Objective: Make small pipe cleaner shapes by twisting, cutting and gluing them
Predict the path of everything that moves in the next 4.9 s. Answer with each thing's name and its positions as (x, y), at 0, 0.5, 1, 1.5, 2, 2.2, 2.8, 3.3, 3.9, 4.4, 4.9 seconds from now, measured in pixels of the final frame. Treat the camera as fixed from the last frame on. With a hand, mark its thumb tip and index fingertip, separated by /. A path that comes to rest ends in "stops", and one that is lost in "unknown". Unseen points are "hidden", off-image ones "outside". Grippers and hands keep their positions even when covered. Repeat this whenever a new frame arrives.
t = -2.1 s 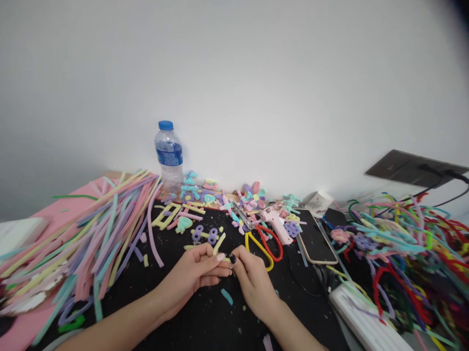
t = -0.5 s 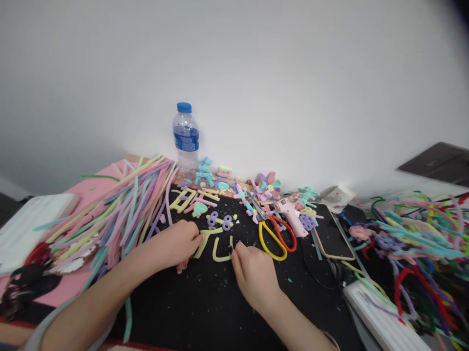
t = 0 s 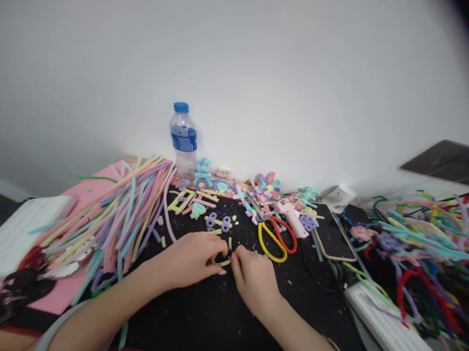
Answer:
curved yellow pipe cleaner piece: (221, 263) (223, 259) (231, 251) (230, 251) (212, 259) (215, 265) (210, 259) stops
left hand: (221, 266)/(220, 263) (216, 254)/(217, 262) (224, 260)/(219, 256) (221, 252)/(224, 256) (205, 256)/(209, 261) (213, 256)/(208, 260) (208, 216)/(208, 220) (207, 212)/(208, 214) (209, 210)/(211, 209) (206, 206)/(206, 210) (200, 201)/(195, 219)
right hand: (237, 255)/(236, 265) (256, 243)/(252, 253) (262, 236)/(261, 232) (250, 246)/(245, 241) (291, 223)/(290, 219) (280, 226)/(277, 227) (292, 223)/(286, 209) (293, 224)/(292, 240) (287, 226)/(286, 235) (290, 226)/(286, 229) (291, 229)/(296, 250)

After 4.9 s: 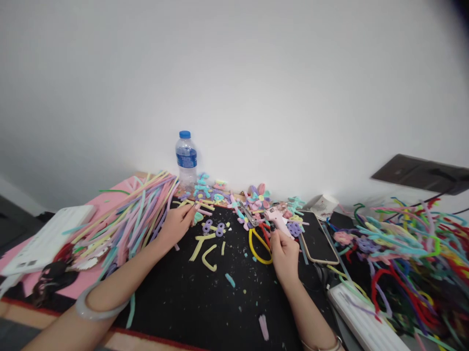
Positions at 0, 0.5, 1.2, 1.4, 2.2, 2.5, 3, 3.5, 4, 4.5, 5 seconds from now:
short yellow pipe cleaner piece: (223, 249) (223, 249) (223, 249) (223, 249) (223, 249) (223, 249) (223, 249) (223, 249) (223, 249) (223, 253) (212, 257)
left hand: (197, 207)/(192, 223) (195, 206)/(192, 221) (195, 205)/(193, 221) (198, 206)/(195, 221) (202, 212)/(205, 210) (204, 218)/(208, 219) (200, 225)/(205, 225) (202, 227)/(208, 227) (207, 240)/(212, 240) (207, 249)/(212, 247) (206, 260)/(203, 255)
right hand: (273, 231)/(278, 250) (276, 233)/(276, 249) (274, 232)/(275, 247) (273, 233)/(273, 243) (220, 271)/(214, 261) (224, 260)/(216, 259) (227, 262)/(217, 253) (226, 260)/(217, 261) (238, 247)/(231, 240) (231, 249)/(225, 252) (219, 252)/(212, 255)

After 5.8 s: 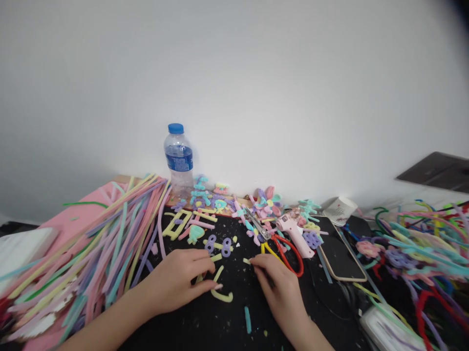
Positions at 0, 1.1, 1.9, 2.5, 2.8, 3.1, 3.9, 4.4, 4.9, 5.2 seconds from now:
short yellow pipe cleaner piece: (247, 261) (260, 266) (260, 266) (260, 266) (260, 266) (260, 266) (260, 266) (260, 266) (260, 266) hidden
pink glue gun: (295, 235) (295, 235) (294, 230) (329, 220) (303, 220) (315, 223) (296, 243) stops
short lilac pipe cleaner piece: hidden hidden hidden hidden hidden hidden hidden hidden (257, 249) (246, 271)
left hand: (215, 281)/(212, 278) (212, 262)/(216, 267) (213, 263)/(217, 269) (203, 250)/(207, 253) (191, 235)/(195, 236) (190, 232)/(194, 232) (204, 244)/(205, 245) (221, 240)/(222, 245) (240, 262)/(242, 251) (235, 273)/(244, 272)
right hand: (258, 267)/(249, 265) (271, 257)/(261, 256) (292, 236)/(299, 227) (320, 227)/(318, 219) (303, 226)/(308, 215) (308, 232)/(310, 219) (311, 221)/(308, 218) (309, 222)/(307, 222) (278, 249)/(276, 253) (251, 271)/(245, 271)

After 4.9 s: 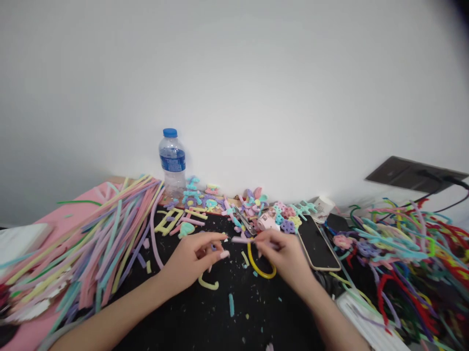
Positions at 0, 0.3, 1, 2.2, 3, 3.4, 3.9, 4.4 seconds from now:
short lilac pipe cleaner piece: (241, 240) (231, 260) (227, 256) (225, 262) (226, 267) (225, 267) (225, 274) (225, 273)
left hand: (225, 250)/(228, 242) (221, 262)/(229, 261) (217, 255)/(222, 260) (224, 259)/(218, 264) (227, 261)/(216, 266) (226, 261)/(218, 268) (218, 271)/(226, 263) (217, 269)/(224, 266)
right hand: (259, 239)/(258, 243) (235, 260)/(230, 260) (235, 259)/(238, 270) (230, 259)/(230, 269) (229, 264)/(237, 273) (229, 265)/(231, 281) (228, 264)/(235, 282) (228, 266)/(233, 285)

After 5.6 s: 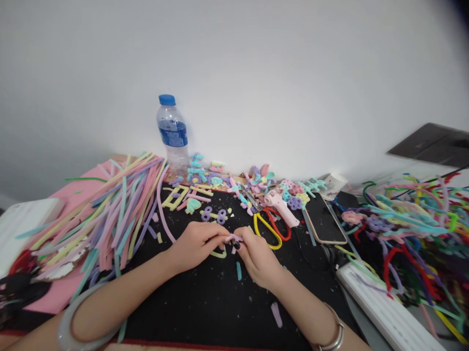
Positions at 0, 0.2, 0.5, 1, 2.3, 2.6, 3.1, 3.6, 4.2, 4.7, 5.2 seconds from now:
short lilac pipe cleaner piece: (234, 240) (233, 245) (234, 241) (233, 241) (235, 244) (234, 239) (234, 235) (229, 232) (232, 252) (236, 246) (233, 237)
left hand: (228, 235)/(232, 242) (230, 240)/(233, 248) (234, 239)/(238, 251) (233, 237)/(225, 250) (231, 244)/(234, 247) (229, 240)/(235, 243) (228, 239)/(229, 245) (230, 234)/(226, 247) (233, 250)/(231, 261) (233, 245)/(234, 252) (212, 218)/(211, 227)
right hand: (236, 243)/(233, 246) (236, 243)/(237, 252) (240, 238)/(242, 252) (237, 243)/(237, 252) (241, 240)/(240, 248) (242, 237)/(236, 242) (245, 236)/(234, 233) (239, 246)/(226, 233) (236, 246)/(240, 259) (242, 239)/(246, 256) (241, 234)/(243, 247)

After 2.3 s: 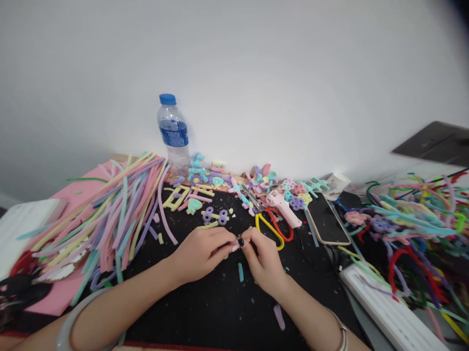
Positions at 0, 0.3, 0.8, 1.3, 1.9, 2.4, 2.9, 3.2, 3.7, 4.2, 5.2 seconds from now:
short lilac pipe cleaner piece: (237, 245) (236, 240) (235, 236) (230, 233) (234, 254) (237, 247) (234, 238) (223, 242) (219, 246) (230, 236) (236, 233)
left hand: (233, 245)/(236, 248) (230, 241)/(236, 244) (229, 240)/(231, 246) (231, 235)/(228, 248) (235, 251)/(232, 263) (234, 246)/(236, 253) (213, 219)/(212, 228) (212, 217)/(207, 229) (208, 212)/(204, 226) (223, 239)/(226, 240) (219, 232)/(213, 234)
right hand: (243, 241)/(241, 250) (244, 238)/(238, 243) (247, 237)/(236, 235) (241, 247)/(228, 235) (238, 247)/(242, 261) (244, 240)/(248, 257) (242, 235)/(245, 248) (229, 242)/(224, 243) (227, 245)/(219, 247) (236, 239)/(230, 230) (245, 232)/(243, 241)

